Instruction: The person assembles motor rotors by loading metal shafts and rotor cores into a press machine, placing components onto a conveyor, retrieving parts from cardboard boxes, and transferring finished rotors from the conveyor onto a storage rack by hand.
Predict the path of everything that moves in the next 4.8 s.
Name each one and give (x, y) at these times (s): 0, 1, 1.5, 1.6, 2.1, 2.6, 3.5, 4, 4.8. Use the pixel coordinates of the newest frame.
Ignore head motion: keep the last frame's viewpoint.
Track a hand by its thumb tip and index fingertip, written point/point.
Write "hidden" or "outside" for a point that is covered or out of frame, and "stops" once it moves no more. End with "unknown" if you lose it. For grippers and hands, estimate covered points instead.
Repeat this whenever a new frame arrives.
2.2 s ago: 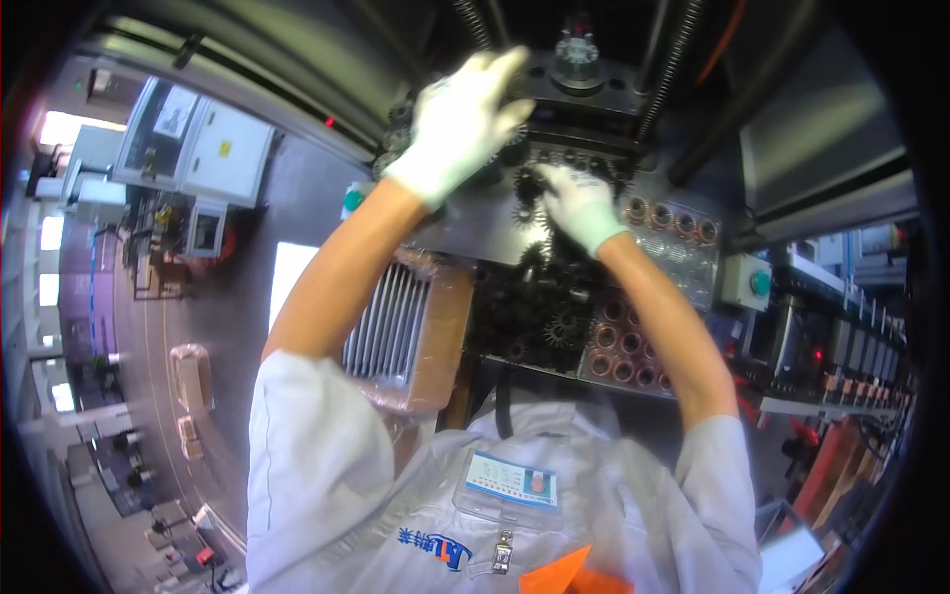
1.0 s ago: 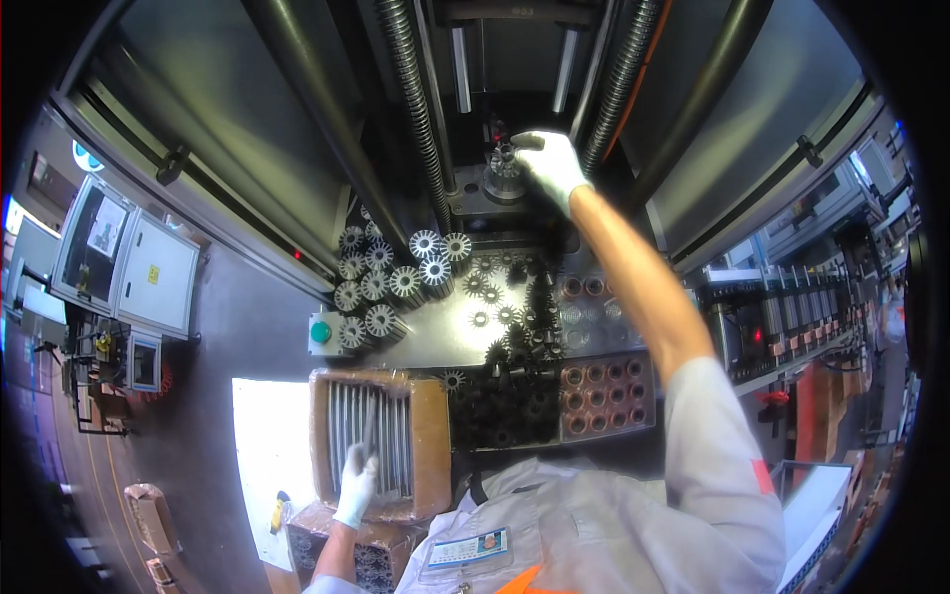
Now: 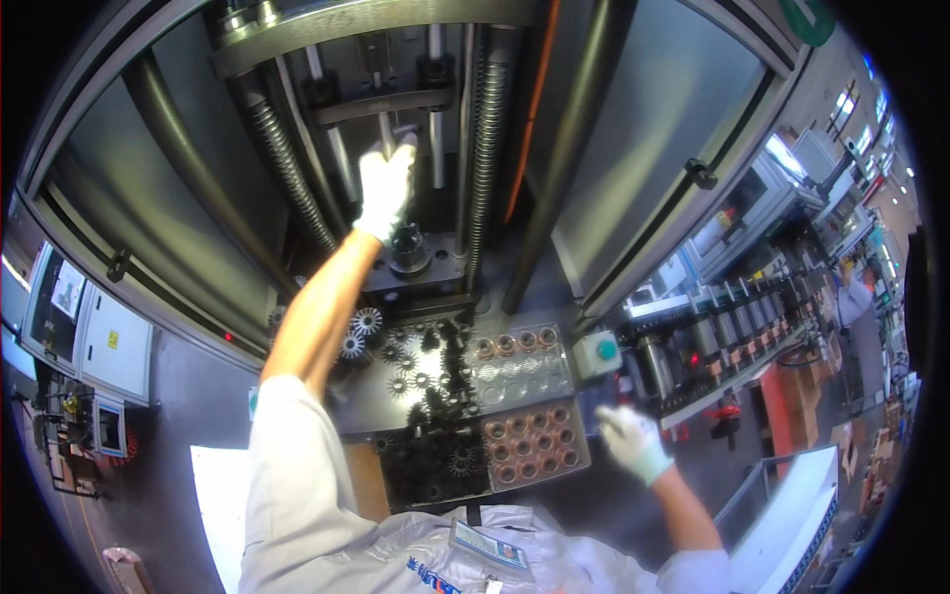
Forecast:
steel rotor shaft: (387, 137) (452, 186) hidden hidden hidden hidden hidden hidden hidden
pair of finished rotors with teal ends: hidden hidden hidden hidden (814, 295) (806, 286) (817, 284) (842, 304) (861, 454)
pair of finished rotors with teal ends: hidden hidden hidden hidden (814, 281) (814, 281) (817, 283) (838, 297) (857, 440)
left hand: (411, 142)/(409, 161) (617, 491)/(611, 472) (716, 499)/(712, 495) (740, 489)/(737, 485) (813, 395)/(802, 382) (806, 283)/(791, 271) (814, 279)/(810, 280) (843, 309)/(835, 302) (863, 443)/(851, 452)
right hand: (606, 429)/(600, 413) (646, 389)/(643, 365) (737, 476)/(733, 467) (748, 472)/(742, 466) (801, 411)/(797, 410) (831, 307)/(827, 299) (816, 277)/(811, 280) (844, 306)/(830, 292) (863, 426)/(851, 441)

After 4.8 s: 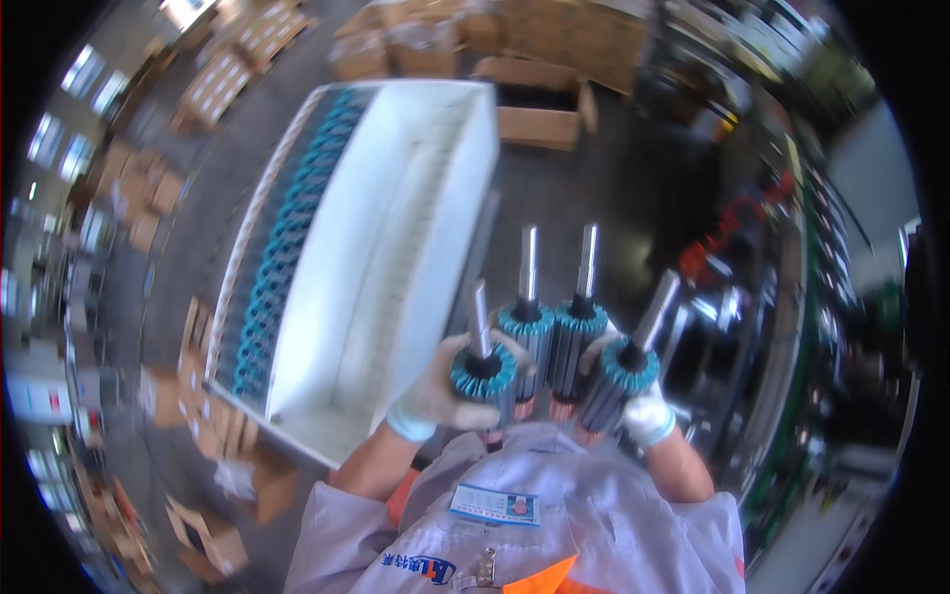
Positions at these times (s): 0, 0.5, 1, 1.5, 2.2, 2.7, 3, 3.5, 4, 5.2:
rotor core assembly: (833, 122) (833, 122) (833, 122) (833, 122) (833, 122) (833, 122) (833, 122) (833, 122) (833, 122) (821, 183)
pair of finished rotors with teal ends: (503, 361) (327, 335) (364, 385) (384, 409) hidden hidden hidden hidden hidden hidden
pair of finished rotors with teal ends: (597, 364) (357, 302) (380, 366) (398, 369) hidden hidden hidden hidden hidden hidden
copper commutator ring: (809, 116) (809, 116) (809, 116) (809, 116) (809, 116) (809, 116) (809, 116) (809, 116) (810, 116) (827, 130)
left hand: (495, 422)/(518, 366) (332, 338)/(340, 324) (366, 377)/(372, 374) (383, 409)/(384, 419) (357, 394)/(338, 395) (575, 90)/(574, 82) (697, 58)/(700, 60) (799, 115)/(804, 118) (809, 119)/(811, 121) (824, 132)/(826, 135)
right hand: (629, 413)/(589, 364) (336, 302)/(343, 313) (365, 374)/(374, 372) (389, 369)/(401, 350) (380, 329)/(368, 330) (635, 91)/(628, 97) (720, 91)/(714, 95) (764, 108)/(764, 112) (800, 109)/(803, 117) (817, 175)/(825, 190)

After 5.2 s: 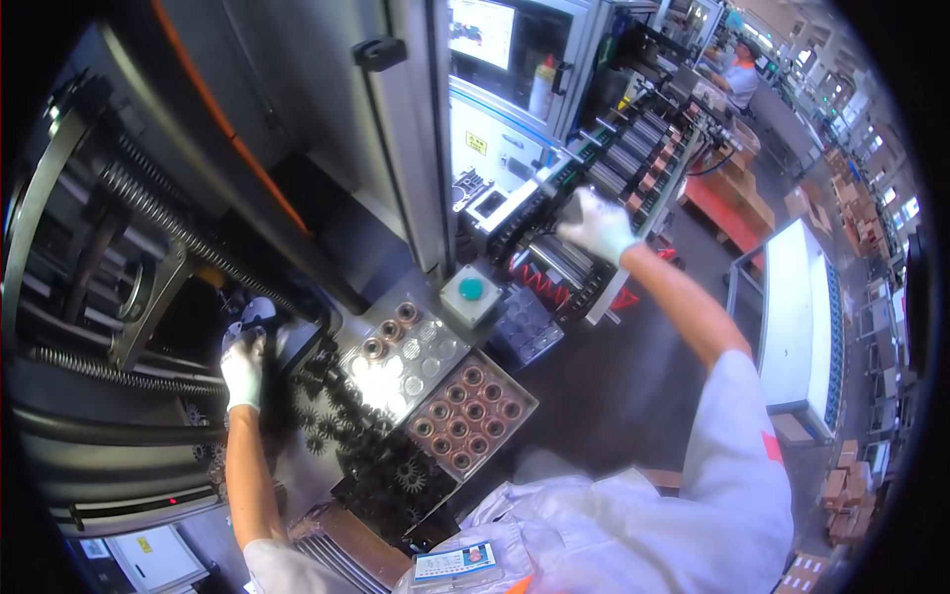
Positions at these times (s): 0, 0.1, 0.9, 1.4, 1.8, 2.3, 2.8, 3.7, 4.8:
rotor core assembly: (573, 212) (579, 191) hidden hidden hidden hidden hidden hidden hidden
black plastic rotor end cap: hidden hidden hidden (311, 441) (343, 448) (208, 323) (222, 310) hidden hidden
slotted steel rotor core: (257, 510) (257, 510) (257, 510) (257, 510) (262, 504) (261, 507) (204, 413) (197, 323) (224, 330)
left hand: (259, 340)/(255, 334) (256, 340)/(247, 332) (265, 378)/(243, 355) (263, 518)/(244, 505) (281, 510)/(261, 498) (290, 511)/(269, 511) (225, 417)/(205, 419) (207, 319)/(187, 304) (342, 538)/(339, 537)
right hand: (562, 228)/(579, 200) (567, 206)/(585, 179) (395, 431)/(370, 417) (321, 448)/(304, 443) (359, 440)/(339, 436) (215, 316)/(201, 303) (232, 304)/(218, 293) (322, 391)/(314, 381) (307, 435)/(288, 431)

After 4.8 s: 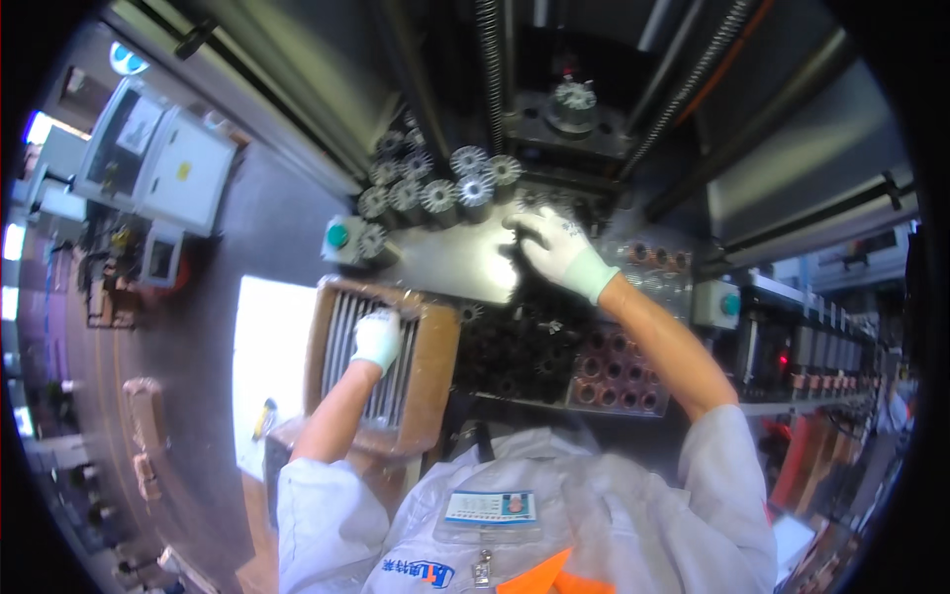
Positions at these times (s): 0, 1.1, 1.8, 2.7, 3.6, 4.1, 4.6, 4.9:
black plastic rotor end cap: (515, 226) (584, 92) hidden hidden hidden hidden hidden hidden
steel rotor shaft: (377, 349) (486, 136) outside (554, 8) hidden hidden hidden hidden
copper commutator ring: (638, 252) (638, 252) (638, 252) (630, 253) (348, 508) stops
slotted steel rotor core: hidden hidden hidden hidden (274, 459) (290, 434) (291, 445) (289, 447)
left hand: (394, 328)/(392, 325) (518, 172)/(518, 165) outside (642, 258)/(634, 248) (352, 519)/(345, 517) stops
right hand: (528, 242)/(513, 220) (609, 115)/(591, 86) (715, 387)/(717, 369) (644, 343)/(642, 318) (313, 475)/(285, 459) (304, 439)/(287, 423) (313, 464)/(288, 453) (301, 466)/(286, 458)

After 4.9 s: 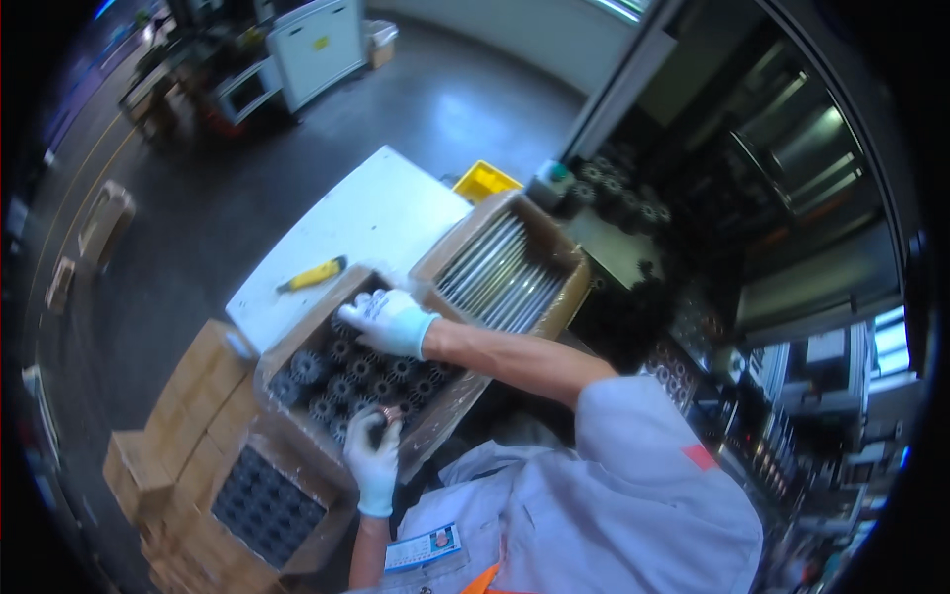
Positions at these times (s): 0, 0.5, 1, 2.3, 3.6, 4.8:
copper commutator ring: (390, 414) (386, 411) (386, 407) (453, 383) (676, 239) (685, 217)
slotted steel rotor core: (361, 309) (578, 234) (601, 213) (578, 203) stops
left hand: (396, 425)/(384, 420) (388, 421)/(379, 417) (392, 416)/(380, 415) (450, 399)/(441, 388) (664, 240)/(664, 235) (674, 228)/(680, 215)
right hand: (366, 334)/(351, 317) (581, 247)/(583, 223) (611, 216)/(615, 190) (496, 304)/(490, 274) (695, 211)/(695, 217) (704, 359)/(712, 346)

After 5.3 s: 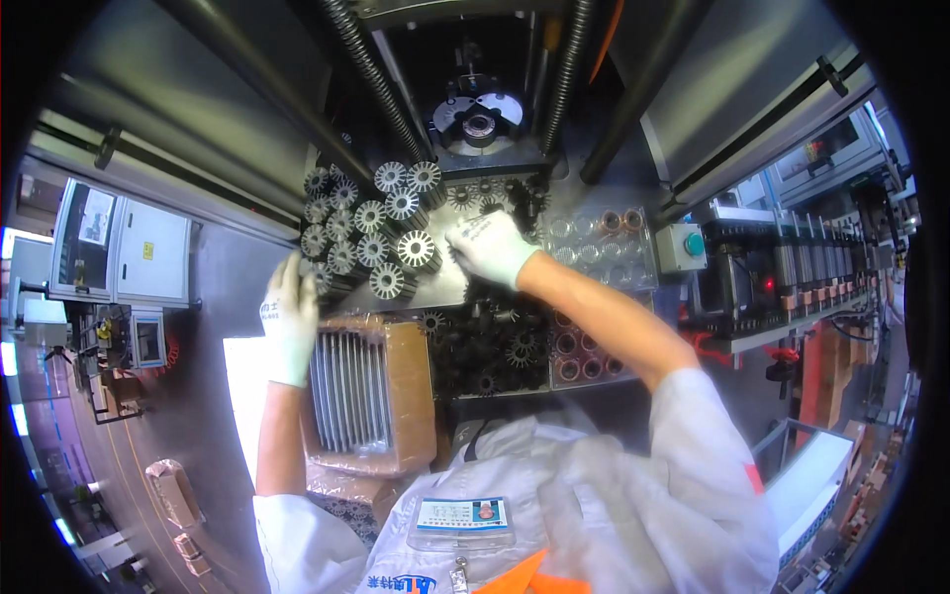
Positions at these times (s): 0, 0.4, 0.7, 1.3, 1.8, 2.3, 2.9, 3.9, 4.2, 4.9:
slotted steel rotor core: (417, 249) (415, 252) (423, 258) (410, 183) (466, 59) (482, 99) (468, 89) stops
black plastic rotor end cap: (457, 238) (524, 256) (540, 234) (477, 84) hidden hidden hidden hidden hidden hidden
black plastic rotor end cap: hidden hidden hidden hidden hidden (490, 232) (497, 206) (479, 84) (477, 77) (466, 80)
steel rotor shaft: hidden hidden hidden hidden hidden hidden (359, 380) (383, 371) (368, 382) (394, 118)
left hand: (310, 281)/(299, 260) (415, 278)/(414, 250) (419, 276)/(417, 254) (412, 211)/(391, 190) (471, 74)/(456, 53) (478, 113)/(478, 91) (370, 355)/(361, 341) (395, 350)/(377, 334) (384, 396)/(382, 389) (424, 163)/(423, 156)
right hand: (463, 258)/(455, 244) (547, 288)/(537, 272) (556, 248)/(546, 221) (493, 82)/(488, 61) (488, 230)/(485, 213) (493, 239)/(483, 232) (504, 200)/(490, 181) (500, 72)/(486, 62) (495, 65)/(480, 54) (496, 100)/(478, 73)

